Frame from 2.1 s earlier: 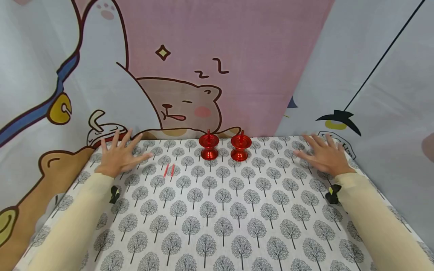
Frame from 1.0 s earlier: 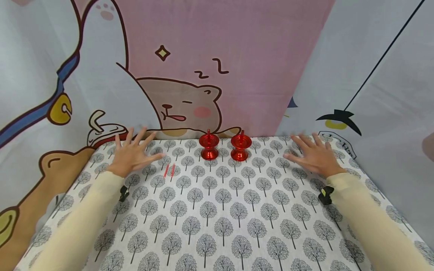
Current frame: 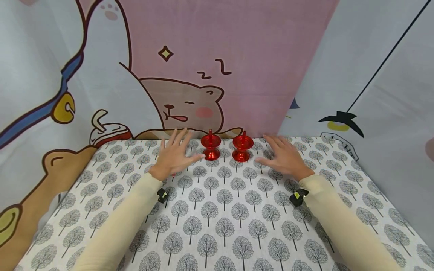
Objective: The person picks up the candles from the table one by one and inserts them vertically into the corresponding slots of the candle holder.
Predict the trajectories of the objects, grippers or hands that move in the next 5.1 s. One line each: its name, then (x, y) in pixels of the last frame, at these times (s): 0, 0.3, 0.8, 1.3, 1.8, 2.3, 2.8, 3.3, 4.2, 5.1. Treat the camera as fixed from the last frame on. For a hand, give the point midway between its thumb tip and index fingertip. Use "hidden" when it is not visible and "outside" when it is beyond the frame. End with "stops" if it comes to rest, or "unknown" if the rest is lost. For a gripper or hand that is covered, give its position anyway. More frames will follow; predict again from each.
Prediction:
left hand: (203, 142) (213, 140) stops
right hand: (265, 147) (256, 143) (253, 143) (252, 143) stops

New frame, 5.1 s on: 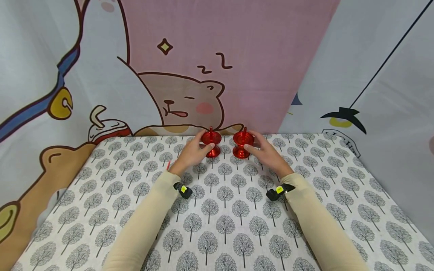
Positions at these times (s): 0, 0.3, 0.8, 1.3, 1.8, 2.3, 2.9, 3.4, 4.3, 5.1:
red candle holder: (212, 143) (211, 143) (212, 143) (212, 144) (212, 144) (212, 146) (211, 149) (211, 151) (212, 157) (214, 164)
red candle holder: (243, 144) (243, 144) (243, 144) (242, 145) (242, 145) (243, 146) (244, 148) (244, 149) (244, 155) (245, 162)
left hand: (215, 136) (215, 137) (215, 137) (215, 138) (215, 138) (215, 139) (217, 142) (216, 144) (219, 151) (220, 158)
right hand: (251, 138) (252, 137) (252, 137) (251, 137) (250, 138) (251, 139) (252, 141) (252, 141) (252, 148) (253, 158)

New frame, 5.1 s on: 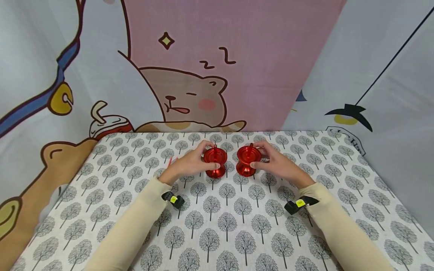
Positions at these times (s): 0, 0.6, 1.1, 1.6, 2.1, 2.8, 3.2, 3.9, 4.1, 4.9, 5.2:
red candle holder: (216, 162) (216, 167) (216, 168) stops
red candle holder: (248, 160) (249, 168) (250, 170) stops
left hand: (222, 156) (222, 161) (223, 163) (224, 166) (211, 154) (185, 152) (180, 160) (181, 164) stops
right hand: (256, 156) (258, 164) (258, 168) (258, 167) (256, 161) (254, 156) (253, 157) (251, 158) (252, 158) (251, 156) (243, 162)

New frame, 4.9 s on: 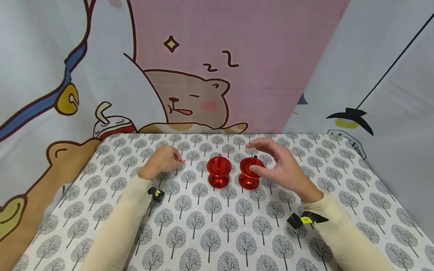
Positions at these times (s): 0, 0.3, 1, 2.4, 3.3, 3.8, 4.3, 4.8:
thin red candle: (183, 162) (183, 161) (190, 156) (211, 150) (215, 148) stops
left hand: (185, 164) (186, 165) (194, 159) (215, 152) (219, 146) stops
right hand: (253, 157) (245, 163) (229, 163) (224, 166) stops

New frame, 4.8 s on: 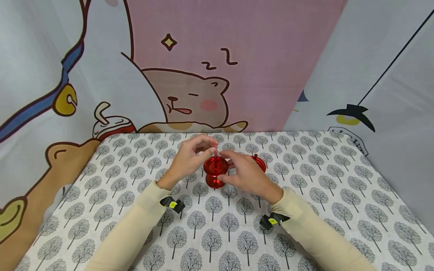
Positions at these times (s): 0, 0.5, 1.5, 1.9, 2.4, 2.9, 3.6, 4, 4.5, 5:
left hand: (220, 147) (222, 148) (222, 150) (222, 150) (221, 151) (204, 141) (180, 151) (177, 160) (178, 163) (177, 165)

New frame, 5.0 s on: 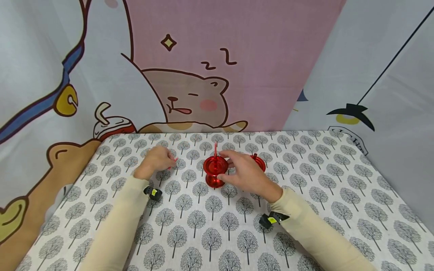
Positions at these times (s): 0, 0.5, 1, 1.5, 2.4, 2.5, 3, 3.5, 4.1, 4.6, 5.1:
thin red candle: (175, 160) (176, 158) (179, 152) (183, 147) (194, 145) (195, 144) (204, 139) (234, 143) (257, 148) stops
left hand: (177, 165) (179, 164) (183, 155) (187, 150) (200, 144) (202, 143) (209, 137) (237, 142) (263, 148) stops
right hand: (223, 165) (223, 165) (223, 165) (223, 165) (223, 165) (223, 165) (233, 154) (258, 151) (257, 161) stops

